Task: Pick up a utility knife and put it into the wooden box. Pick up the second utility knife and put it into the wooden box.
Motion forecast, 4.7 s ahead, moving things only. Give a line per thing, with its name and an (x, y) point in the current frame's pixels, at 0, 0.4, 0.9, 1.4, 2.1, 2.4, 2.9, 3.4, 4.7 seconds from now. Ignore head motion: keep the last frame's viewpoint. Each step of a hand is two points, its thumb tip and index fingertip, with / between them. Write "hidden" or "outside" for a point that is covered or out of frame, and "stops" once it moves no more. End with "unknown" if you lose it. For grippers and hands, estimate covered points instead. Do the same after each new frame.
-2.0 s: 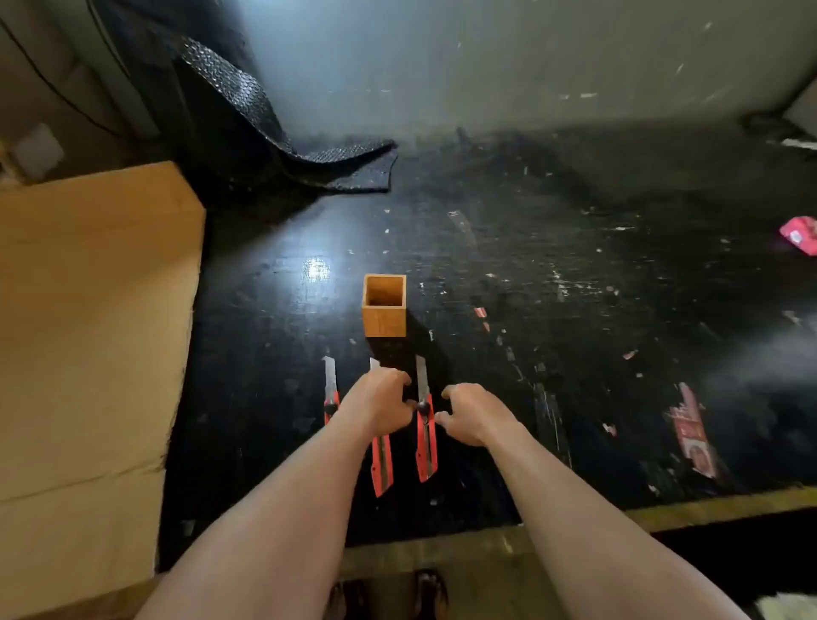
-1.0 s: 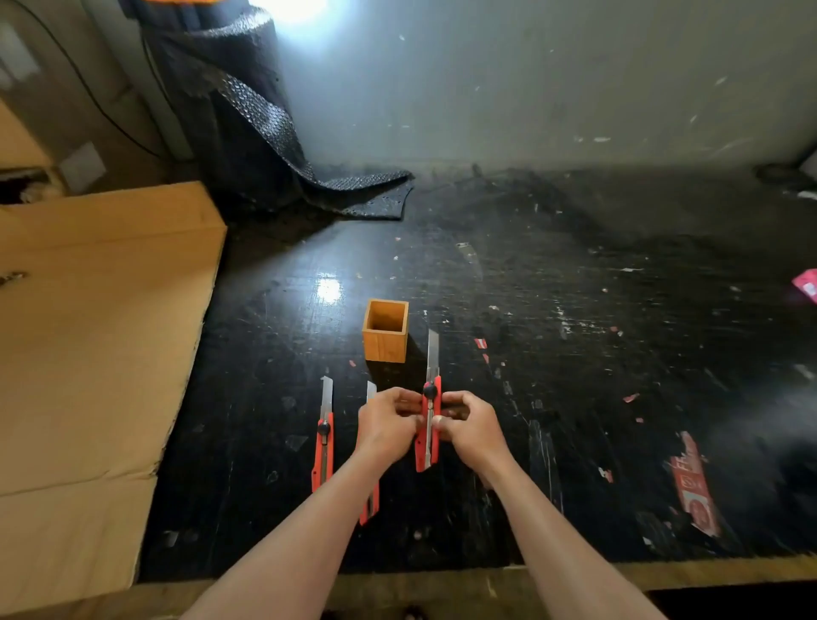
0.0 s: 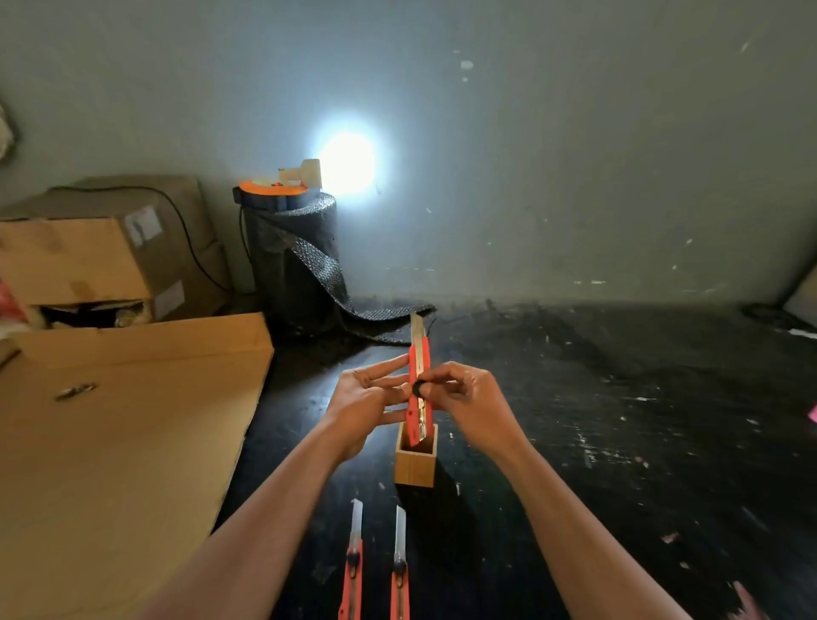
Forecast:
red utility knife: (419, 384) (411, 374) (416, 372) (420, 365) (416, 379) (417, 384) (424, 413) (422, 428) (423, 428)
left hand: (408, 395)/(415, 363) (403, 377)/(405, 347) (406, 377)/(409, 344) (412, 369)/(412, 338) (408, 386)/(412, 351) (398, 395)/(401, 376) (419, 459)/(400, 405) (421, 461)/(403, 416) (399, 611)/(402, 586)
right hand: (424, 388)/(417, 380) (413, 412)/(406, 390) (409, 407)/(419, 391) (415, 403)/(417, 379) (422, 379)/(430, 360) (418, 376)/(421, 366) (426, 405)/(425, 403) (429, 415)/(424, 412) (409, 614)/(404, 593)

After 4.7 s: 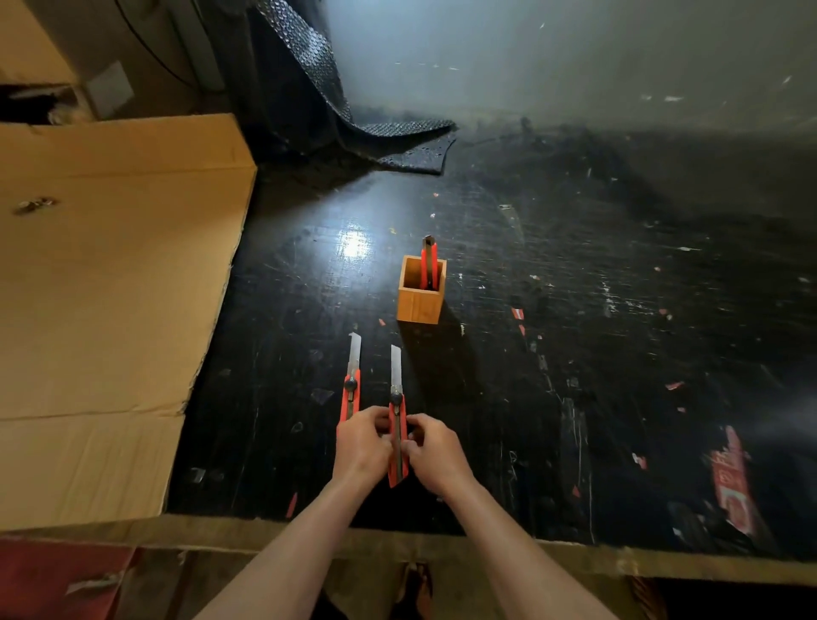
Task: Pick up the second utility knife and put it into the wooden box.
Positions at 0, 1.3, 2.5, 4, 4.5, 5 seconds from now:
red utility knife: (397, 422) (435, 207) (444, 209) (443, 195) (433, 217) (428, 230)
left hand: (394, 433)/(398, 413) (414, 247)/(428, 187) (430, 223)/(436, 173) (429, 208)/(432, 151) (419, 232)/(425, 180) (406, 274)/(392, 227)
right hand: (403, 436)/(399, 419) (448, 176)/(440, 140) (449, 262)/(443, 246) (435, 244)/(449, 226) (430, 201)/(440, 175) (432, 213)/(435, 212)

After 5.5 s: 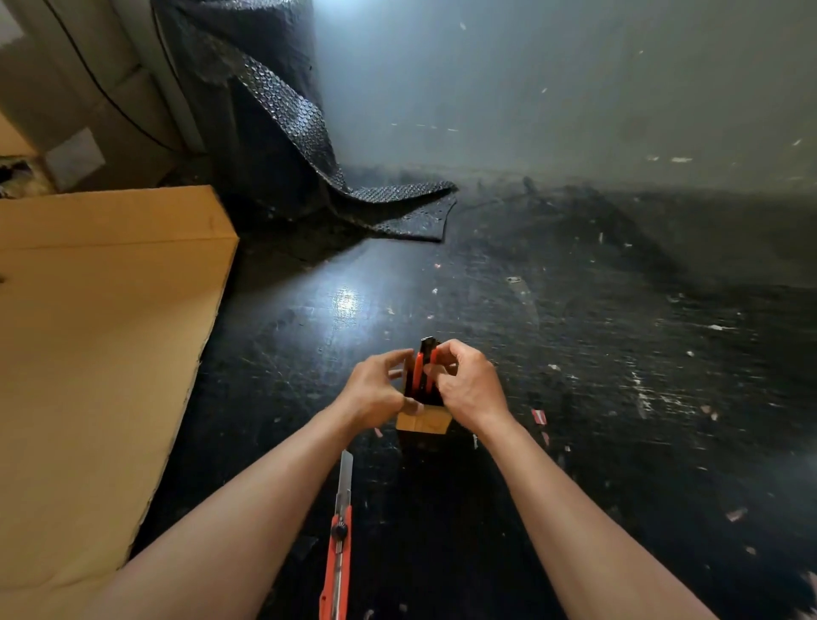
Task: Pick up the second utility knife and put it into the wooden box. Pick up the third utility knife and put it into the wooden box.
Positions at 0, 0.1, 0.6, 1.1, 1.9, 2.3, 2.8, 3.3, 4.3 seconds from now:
red utility knife: (340, 543) (340, 543) (340, 543) (338, 548) (352, 536) (394, 482) (442, 450) (450, 456) (466, 389)
left hand: (421, 415)/(409, 351) (422, 415)/(408, 353) (416, 414)/(392, 353) (347, 550)/(334, 486) (335, 590)/(349, 547) (380, 532)/(394, 493) (423, 512)/(442, 461) (421, 517)/(449, 463) (448, 428)/(470, 359)
right hand: (429, 361)/(427, 358) (430, 366)/(425, 363) (431, 374)/(433, 360) (358, 524)/(361, 498) (356, 568)/(354, 535) (403, 514)/(404, 484) (449, 458)/(447, 420) (457, 467)/(450, 426) (467, 494)/(480, 471)

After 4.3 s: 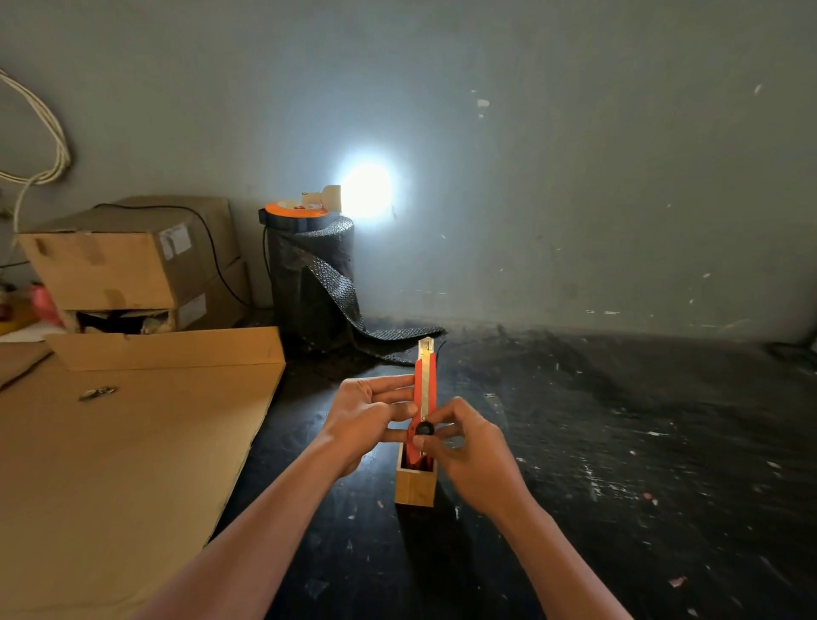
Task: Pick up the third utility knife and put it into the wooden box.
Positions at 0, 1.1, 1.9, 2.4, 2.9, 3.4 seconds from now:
red utility knife: (423, 400) (432, 392) (434, 416) (429, 432) (427, 445) (428, 445)
left hand: (413, 413)/(421, 381) (422, 405)/(431, 375) (407, 436)/(403, 418) (423, 478)/(400, 430) (420, 477)/(402, 435) (417, 474)/(394, 436)
right hand: (419, 436)/(424, 423) (432, 429)/(432, 415) (435, 413)/(437, 406) (433, 437)/(434, 431) (435, 450)/(430, 444) (434, 451)/(433, 443)

